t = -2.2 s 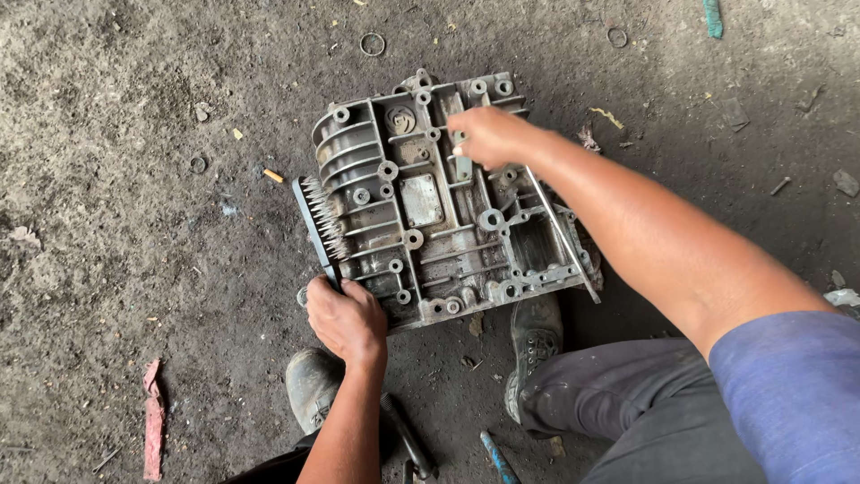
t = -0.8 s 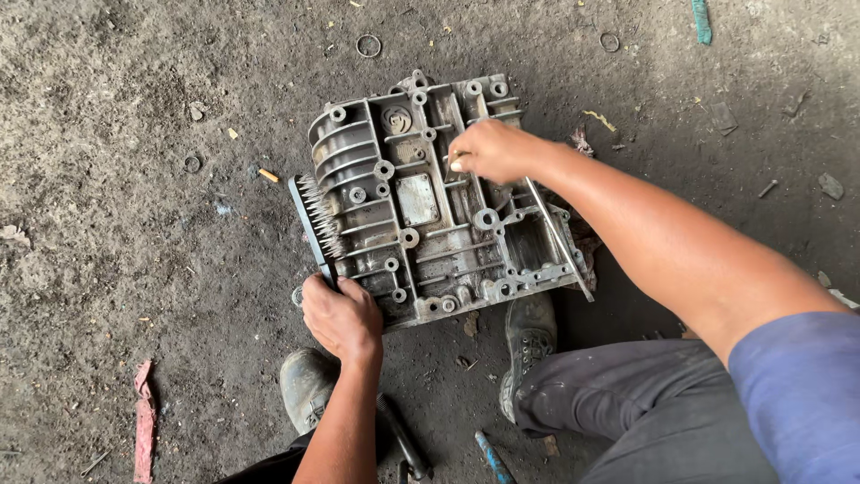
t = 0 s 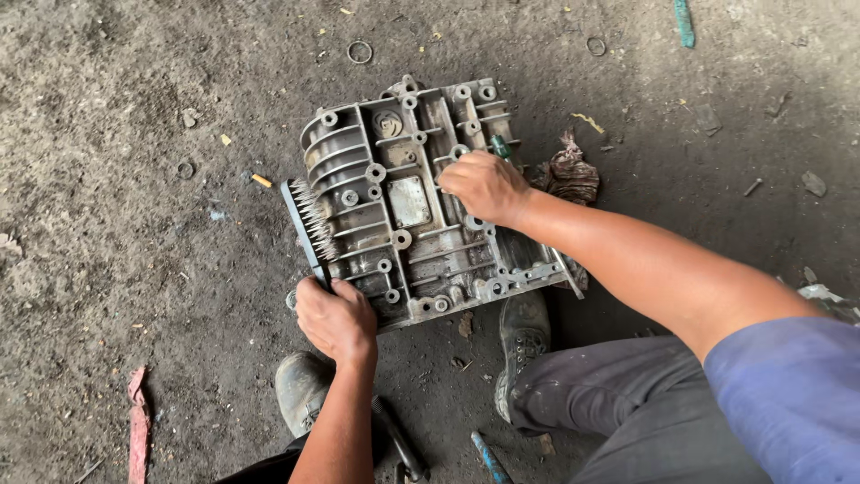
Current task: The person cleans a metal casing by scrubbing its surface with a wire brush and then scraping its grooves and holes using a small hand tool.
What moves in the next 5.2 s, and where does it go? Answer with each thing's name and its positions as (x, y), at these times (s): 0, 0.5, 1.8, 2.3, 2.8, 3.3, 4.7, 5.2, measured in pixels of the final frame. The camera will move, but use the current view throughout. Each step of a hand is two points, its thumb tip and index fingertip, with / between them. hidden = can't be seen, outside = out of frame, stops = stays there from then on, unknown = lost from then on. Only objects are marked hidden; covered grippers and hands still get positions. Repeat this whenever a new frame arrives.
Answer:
right hand: (449, 175)/(451, 187) (452, 172)/(452, 174) (461, 183)/(446, 183) (460, 167)/(451, 173) (466, 175)/(457, 183) (455, 168)/(449, 170) (448, 169)/(442, 169) (445, 163)/(443, 165)

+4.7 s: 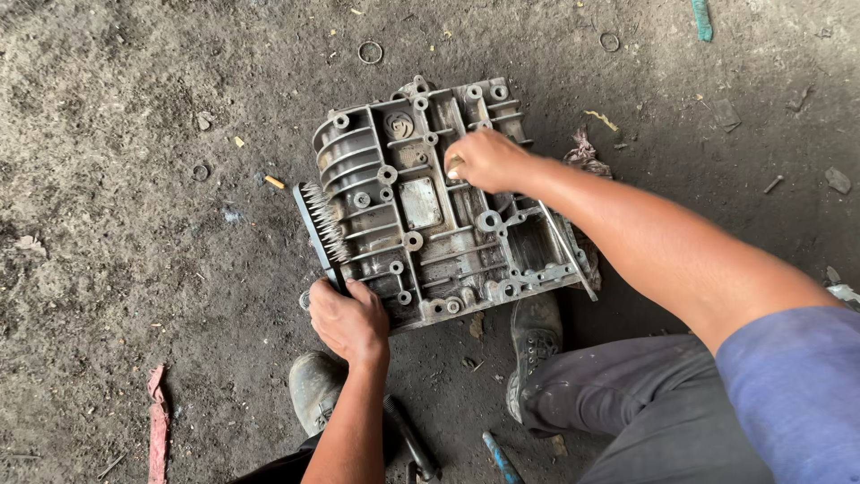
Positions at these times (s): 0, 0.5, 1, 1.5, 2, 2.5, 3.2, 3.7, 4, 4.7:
small flat scraper blade: (454, 172) (454, 172) (454, 175) (445, 164) (450, 167) (457, 140) (448, 148) hidden hidden hidden
right hand: (456, 171)/(451, 171) (454, 165)/(451, 167) (458, 171)/(476, 181) (461, 163)/(471, 178) (459, 163)/(474, 169) (462, 141)/(471, 149) (464, 148)/(470, 158) (473, 149)/(472, 157) (465, 138)/(470, 148) (476, 132)/(469, 143)

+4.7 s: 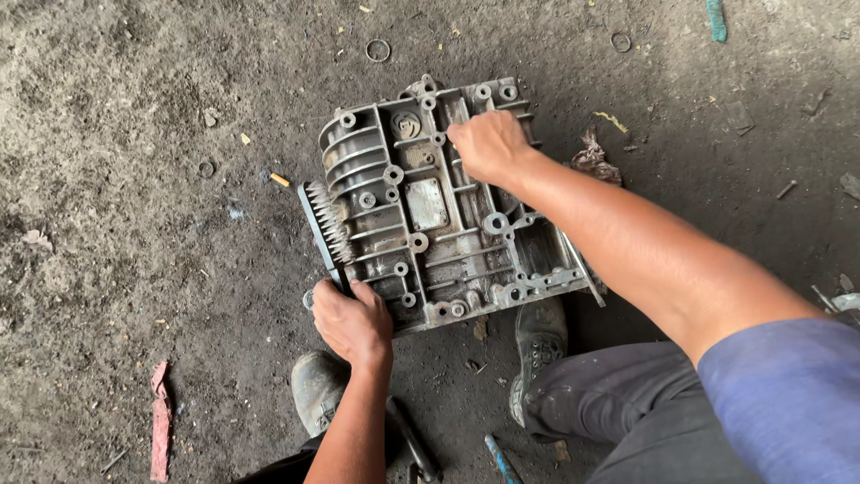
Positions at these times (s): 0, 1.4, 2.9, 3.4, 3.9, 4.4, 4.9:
small flat scraper blade: hidden (459, 144) (455, 150) (451, 152) (449, 153) (451, 163) (457, 163)
right hand: (482, 132)/(475, 143) (471, 140)/(471, 153) (465, 142)/(472, 151) (454, 154)/(466, 156) (450, 154)/(460, 151) (462, 160)/(459, 160) (461, 168)/(457, 161)

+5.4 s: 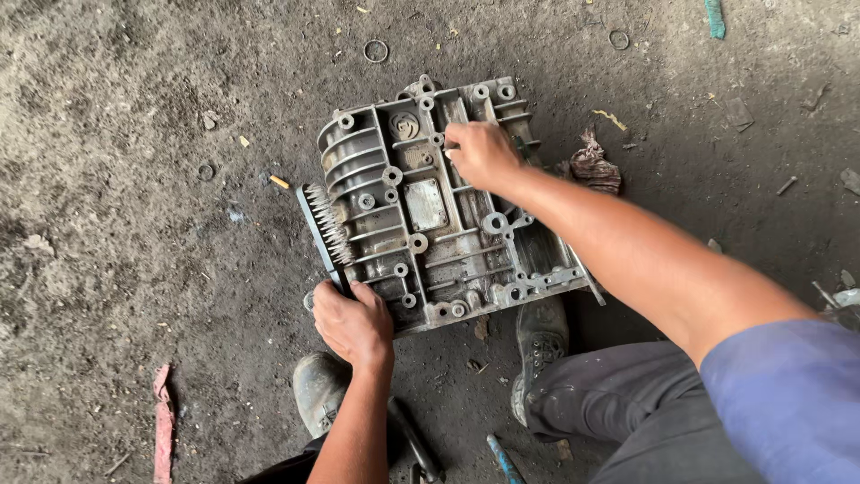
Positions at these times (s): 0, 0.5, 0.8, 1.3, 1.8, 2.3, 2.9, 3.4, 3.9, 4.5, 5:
small flat scraper blade: (450, 151) (449, 149) (457, 157) (455, 162) (451, 153) (458, 179) hidden hidden (446, 157) (447, 169) (441, 157)
right hand: (449, 158)/(451, 154) (455, 152)/(452, 154) (466, 153)/(465, 157) (457, 163)/(457, 160) (457, 150)/(455, 151) (464, 178)/(462, 173) (466, 186)/(470, 187) (456, 159)/(463, 164) (456, 153)/(458, 159) (460, 165)/(457, 171) (448, 158)/(450, 163)

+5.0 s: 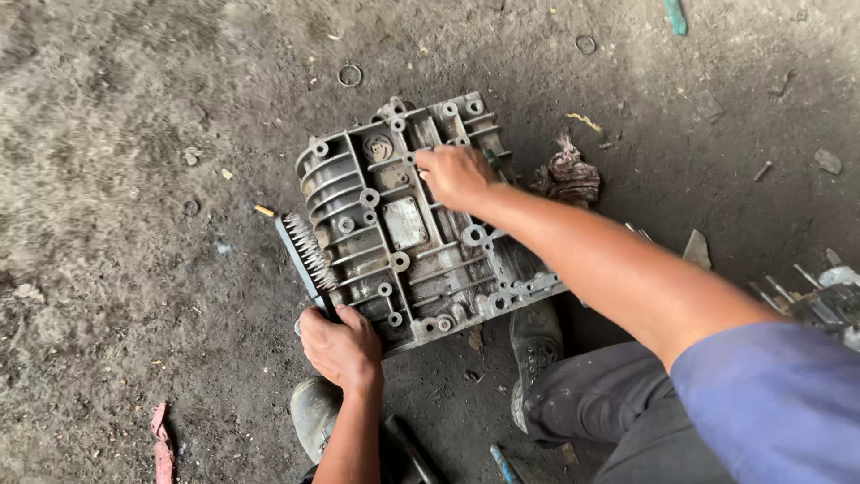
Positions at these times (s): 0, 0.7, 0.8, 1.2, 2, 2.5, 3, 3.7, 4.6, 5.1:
small flat scraper blade: (423, 172) (430, 171) (428, 169) (431, 170) (438, 182) (427, 177) (424, 168) (428, 169) stops
right hand: (430, 173)/(432, 177) (433, 174)/(428, 170) (432, 164)/(430, 163) (432, 168)/(431, 164) (449, 187)/(457, 193) (438, 178)/(446, 191) (435, 166)/(442, 179) (438, 179)/(442, 189) (444, 172)/(448, 184) (442, 169)/(447, 177)

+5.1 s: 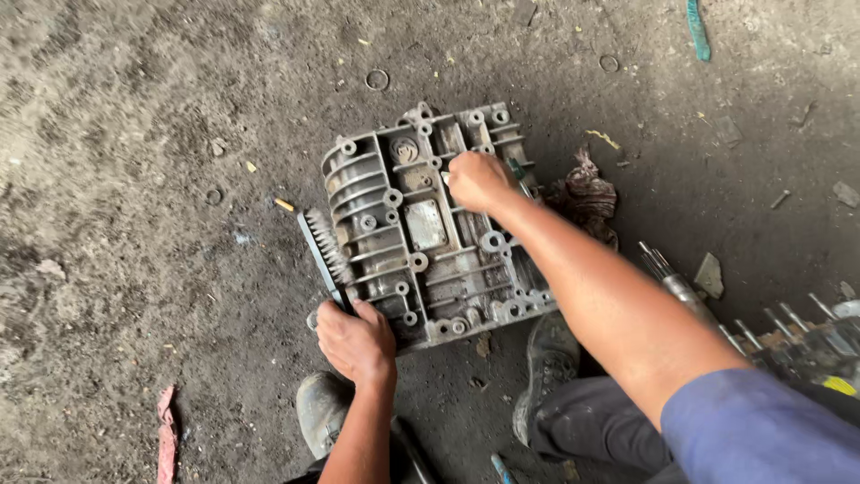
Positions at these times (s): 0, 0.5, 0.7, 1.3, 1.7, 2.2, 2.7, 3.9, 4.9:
small flat scraper blade: (446, 177) (451, 195) (446, 176) (463, 159) (459, 163) (459, 165) (459, 166) hidden hidden
right hand: (458, 176)/(461, 184) (466, 191)/(469, 200) (454, 181)/(461, 191) (475, 161)/(475, 163) (476, 159)/(473, 174) (469, 160)/(470, 177) (480, 155)/(479, 173) (476, 157)/(476, 174) (462, 158)/(464, 171)

